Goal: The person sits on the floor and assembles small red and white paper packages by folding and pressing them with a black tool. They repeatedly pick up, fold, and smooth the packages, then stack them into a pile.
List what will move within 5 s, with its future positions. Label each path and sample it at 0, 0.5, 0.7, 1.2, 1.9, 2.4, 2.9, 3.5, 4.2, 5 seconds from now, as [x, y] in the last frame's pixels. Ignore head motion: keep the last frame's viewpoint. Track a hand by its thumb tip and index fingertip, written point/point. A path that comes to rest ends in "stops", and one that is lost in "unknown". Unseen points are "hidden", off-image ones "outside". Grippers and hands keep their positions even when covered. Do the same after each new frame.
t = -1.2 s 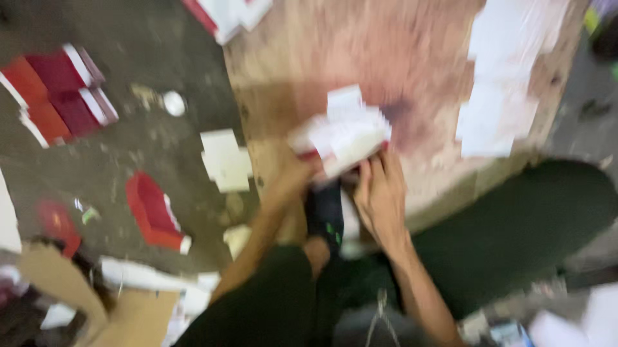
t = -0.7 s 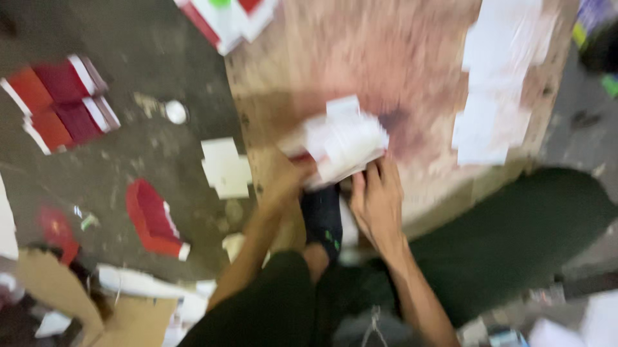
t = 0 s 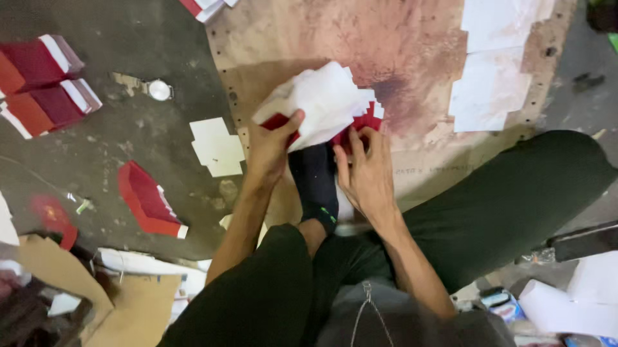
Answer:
stack of red and white paper packages: [323, 108] [326, 104] [342, 147] [337, 115] [355, 131] [360, 130] [337, 115] [343, 121] [348, 96] [341, 122]
left hand: [313, 125]/[306, 112] [315, 145]/[307, 131] [329, 155]/[322, 135] [326, 139]/[314, 127] [326, 124]/[312, 108] [339, 127]/[322, 111] [324, 113]/[307, 93] [325, 107]/[309, 95] [322, 106]/[305, 105] [325, 119]/[316, 109]
right hand: [346, 159]/[356, 135] [346, 160]/[355, 144] [367, 149]/[373, 134] [354, 158]/[359, 143] [356, 151]/[361, 133] [353, 145]/[357, 128] [350, 137]/[358, 118] [346, 135]/[353, 116] [347, 140]/[355, 121] [354, 140]/[362, 125]

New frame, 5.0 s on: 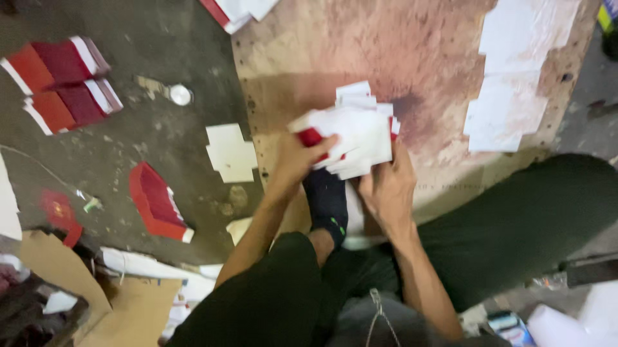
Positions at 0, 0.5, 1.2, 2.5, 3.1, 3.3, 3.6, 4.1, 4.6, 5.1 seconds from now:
stack of red and white paper packages: [351, 135] [329, 122] [348, 129] [351, 127] [363, 118] [359, 121] [359, 127] [359, 131] [377, 143] [376, 142]
left hand: [335, 131]/[326, 120] [312, 127]/[306, 121] [332, 136]/[319, 132] [341, 139]/[335, 133] [346, 141]/[336, 112] [338, 146]/[347, 117] [352, 134]/[357, 108] [362, 153]/[363, 110] [360, 170]/[370, 97] [328, 112]/[316, 75]
right hand: [364, 154]/[373, 139] [352, 162]/[365, 151] [366, 155]/[374, 147] [366, 152]/[370, 144] [354, 158]/[360, 144] [368, 171]/[355, 141] [371, 149]/[365, 116] [391, 86]/[407, 60] [379, 162]/[396, 144] [378, 159]/[404, 114]

